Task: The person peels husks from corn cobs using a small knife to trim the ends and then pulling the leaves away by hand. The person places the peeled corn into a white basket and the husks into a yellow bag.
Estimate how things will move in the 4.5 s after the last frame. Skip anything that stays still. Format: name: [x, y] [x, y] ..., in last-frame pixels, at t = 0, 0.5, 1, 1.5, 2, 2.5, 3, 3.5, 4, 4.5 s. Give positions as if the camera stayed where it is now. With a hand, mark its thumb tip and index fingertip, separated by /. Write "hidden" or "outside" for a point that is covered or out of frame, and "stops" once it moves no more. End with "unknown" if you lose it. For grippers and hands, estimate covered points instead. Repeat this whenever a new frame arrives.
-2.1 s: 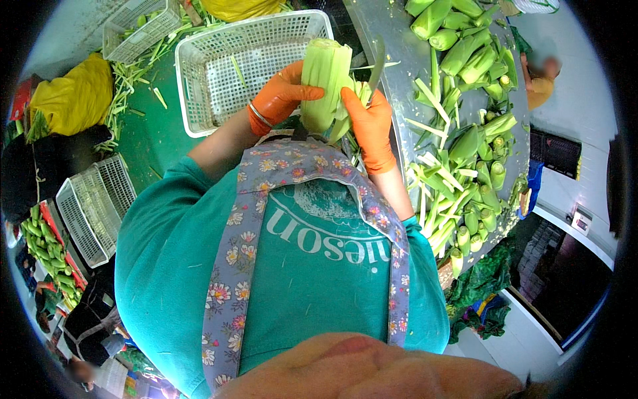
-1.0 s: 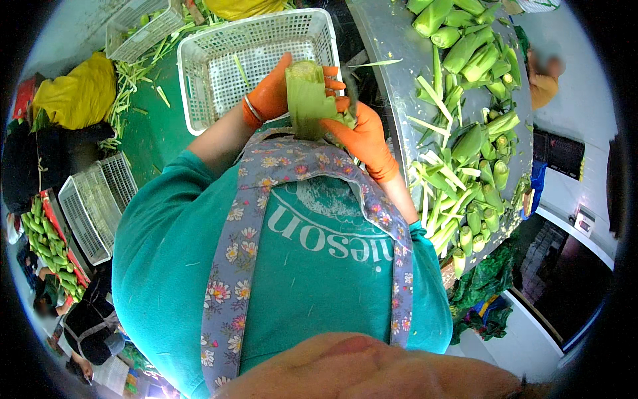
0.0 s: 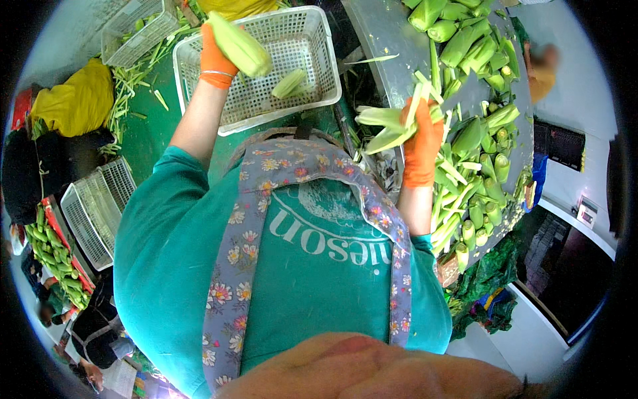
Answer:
pale corn cob: [239, 45] [322, 73] [317, 73] [316, 68] [258, 34] [344, 80] [398, 164] [416, 212] [422, 255] [435, 207]
small knife: [376, 81] [365, 72] [389, 96] [380, 97] [392, 96] [430, 155] [449, 193] [432, 253] [415, 294] [451, 217]
bunch of corn husks: [396, 122] [355, 86] [349, 83] [339, 92] [344, 116] [440, 145] [438, 201] [436, 294] [418, 295] [427, 291]
left hand: [203, 30]/[231, 22] [326, 50]/[337, 42] [309, 85]/[328, 57] [317, 58]/[333, 49] [245, 12]/[261, 12] [356, 33]/[383, 62] [427, 150]/[422, 166] [445, 207]/[436, 219] [450, 256]/[431, 267] [461, 204]/[444, 219]
right hand: [414, 99]/[412, 96] [334, 83]/[342, 73] [356, 92]/[362, 84] [343, 98]/[349, 83] [350, 113]/[351, 104] [457, 143]/[452, 135] [432, 184]/[431, 174] [435, 290]/[435, 282] [414, 288]/[419, 291] [440, 218]/[450, 223]

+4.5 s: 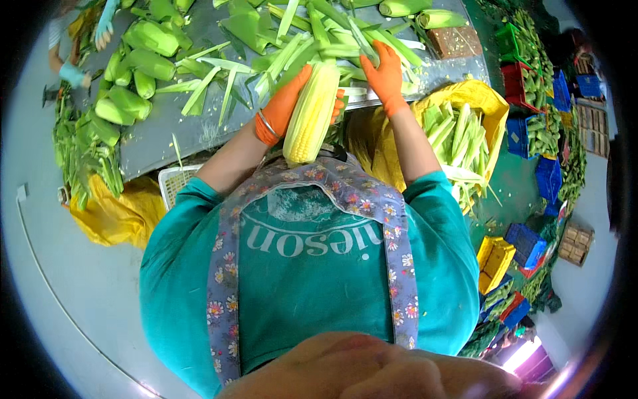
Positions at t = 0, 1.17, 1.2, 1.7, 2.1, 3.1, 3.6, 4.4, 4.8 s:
pale corn cob: [312, 113] [327, 130] [332, 133] [371, 157] [384, 159] [384, 152] [373, 136] [383, 147] [373, 126]
small knife: [364, 44] [371, 59] stops
long pale husk leaf: hidden hidden hidden hidden hidden [452, 197] [491, 190] [422, 102] [387, 111]
left hand: [311, 67]/[341, 87] [338, 89]/[358, 129] [342, 92]/[362, 132] [389, 116]/[399, 154] [399, 119]/[408, 155] [400, 116]/[406, 151] [391, 96]/[397, 130] [402, 106]/[410, 132] [375, 78]/[392, 91]
right hand: [361, 63]/[374, 44] [361, 96]/[358, 90] [368, 96]/[362, 92] [487, 141]/[492, 131] [420, 156]/[433, 128] [457, 212]/[468, 204] [486, 217]/[485, 212] [433, 154]/[443, 137] [389, 160]/[399, 142]

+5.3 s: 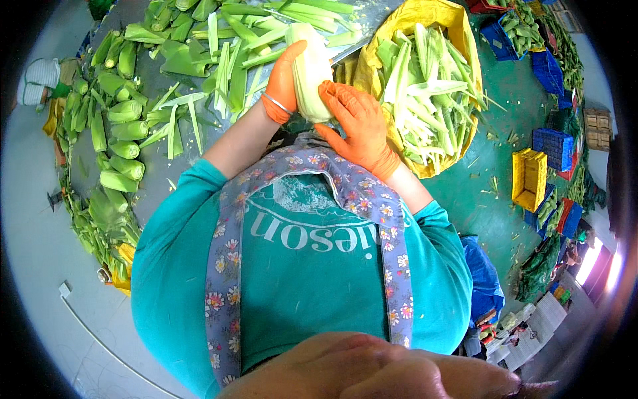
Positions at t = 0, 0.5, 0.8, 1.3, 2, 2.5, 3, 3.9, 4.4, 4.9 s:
pale corn cob: [312, 78] [312, 74] [322, 73] [328, 78] [312, 102] [311, 104] [303, 107] [295, 71] [305, 73] [307, 79]
left hand: [301, 45]/[321, 46] [318, 60]/[312, 45] [346, 87]/[324, 51] [350, 110]/[322, 60] [317, 84]/[312, 59] [327, 115]/[324, 61] [317, 106]/[306, 80] [275, 55]/[300, 49] [292, 55]/[318, 49] [314, 94]/[308, 58]
right hand: [322, 129]/[323, 93] [313, 120]/[341, 69] [316, 113]/[349, 65] [311, 123]/[319, 80] [309, 153]/[305, 104] [312, 149]/[303, 113] [310, 148]/[307, 108] [308, 121]/[313, 73] [313, 123]/[316, 89] [321, 102]/[325, 92]

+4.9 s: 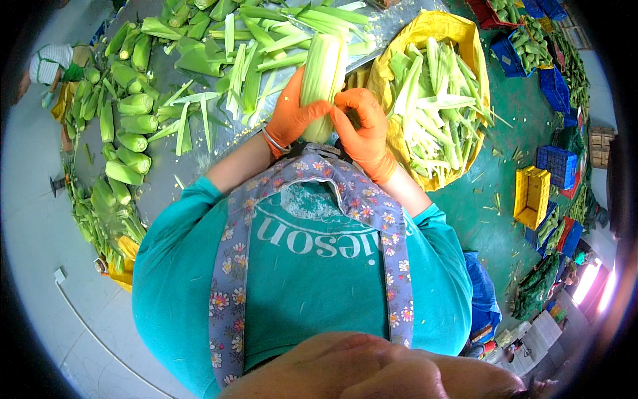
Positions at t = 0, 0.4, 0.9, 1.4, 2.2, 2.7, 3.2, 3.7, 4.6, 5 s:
pale corn cob: [323, 85] [322, 83] [313, 86] [308, 99] [308, 102] [320, 108] [301, 77] [308, 101] [286, 108] [281, 108]
left hand: [329, 100]/[325, 65] [334, 121]/[313, 59] [323, 104]/[307, 64] [311, 99]/[316, 81] [306, 85]/[323, 85] [327, 108]/[340, 102] [310, 66]/[321, 60] [295, 113]/[293, 75] [293, 128]/[290, 99] [288, 126]/[283, 93]
right hand: [336, 109]/[340, 99] [333, 103]/[334, 94] [332, 90]/[329, 86] [326, 103]/[326, 99] [316, 108]/[319, 85] [327, 76]/[339, 51] [301, 117]/[311, 71] [327, 107]/[331, 74] [283, 118]/[297, 90] [323, 50]/[331, 41]

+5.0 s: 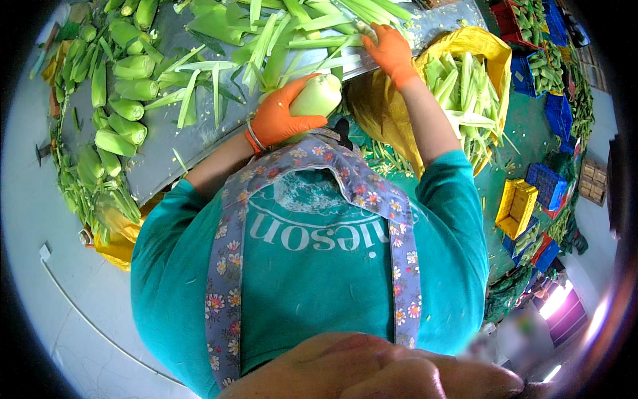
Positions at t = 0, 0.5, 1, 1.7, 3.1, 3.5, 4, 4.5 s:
pale corn cob: [316, 98] [340, 106] [407, 127] [438, 144] [452, 136] [459, 149] [436, 122] [328, 120]
small knife: [361, 27] [408, 33] [412, 124] [433, 143] [467, 170] [470, 132] [420, 139] [332, 177]
left hand: [322, 121]/[319, 81] [341, 135]/[345, 83] [401, 149]/[403, 126] [426, 164]/[433, 140] [441, 155]/[449, 128] [439, 155]/[461, 131] [406, 122]/[426, 84] [326, 109]/[338, 85]
right hand: [361, 39]/[369, 30] [409, 48]/[399, 40] [428, 152]/[431, 137] [443, 163]/[446, 157] [463, 166]/[466, 161] [443, 161]/[476, 128] [421, 144]/[451, 123] [352, 164]/[347, 151]

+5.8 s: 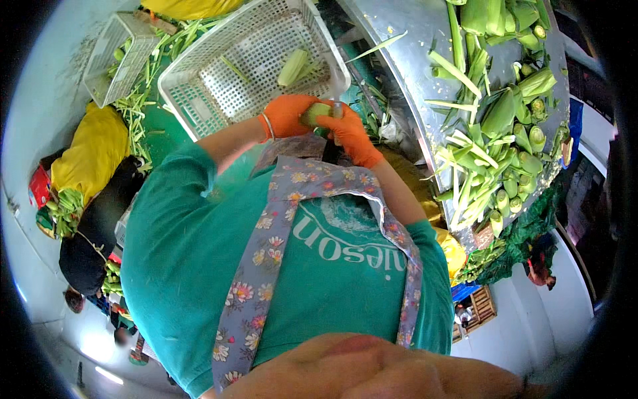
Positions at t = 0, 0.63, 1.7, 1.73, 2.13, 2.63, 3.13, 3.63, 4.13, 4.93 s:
pale corn cob: [317, 116] [277, 57] [316, 64] [316, 64] hidden hidden hidden hidden hidden hidden
small knife: [336, 117] [389, 137] [417, 78] [417, 78] [417, 78] [417, 78] hidden hidden hidden hidden
green unhusked corn cob: [501, 112] [501, 112] [500, 115] [500, 119] [492, 179] [471, 250] [469, 255] [477, 246] [468, 254] [460, 262]
left hand: [309, 129]/[315, 108] [281, 66]/[270, 60] [326, 88]/[329, 77] [343, 97]/[347, 86] [478, 208]/[498, 189] [457, 256]/[472, 243] [457, 258]/[465, 251] [466, 246]/[473, 244] [459, 259]/[461, 254] [477, 266]/[468, 263]
right hand: [320, 118]/[324, 105] [389, 139]/[396, 128] [490, 120]/[507, 121] [489, 124]/[509, 126] [469, 198]/[495, 199] [469, 269]/[480, 274] [469, 271]/[475, 275] [475, 263]/[480, 267] [465, 268]/[472, 275] [440, 297]/[440, 288]

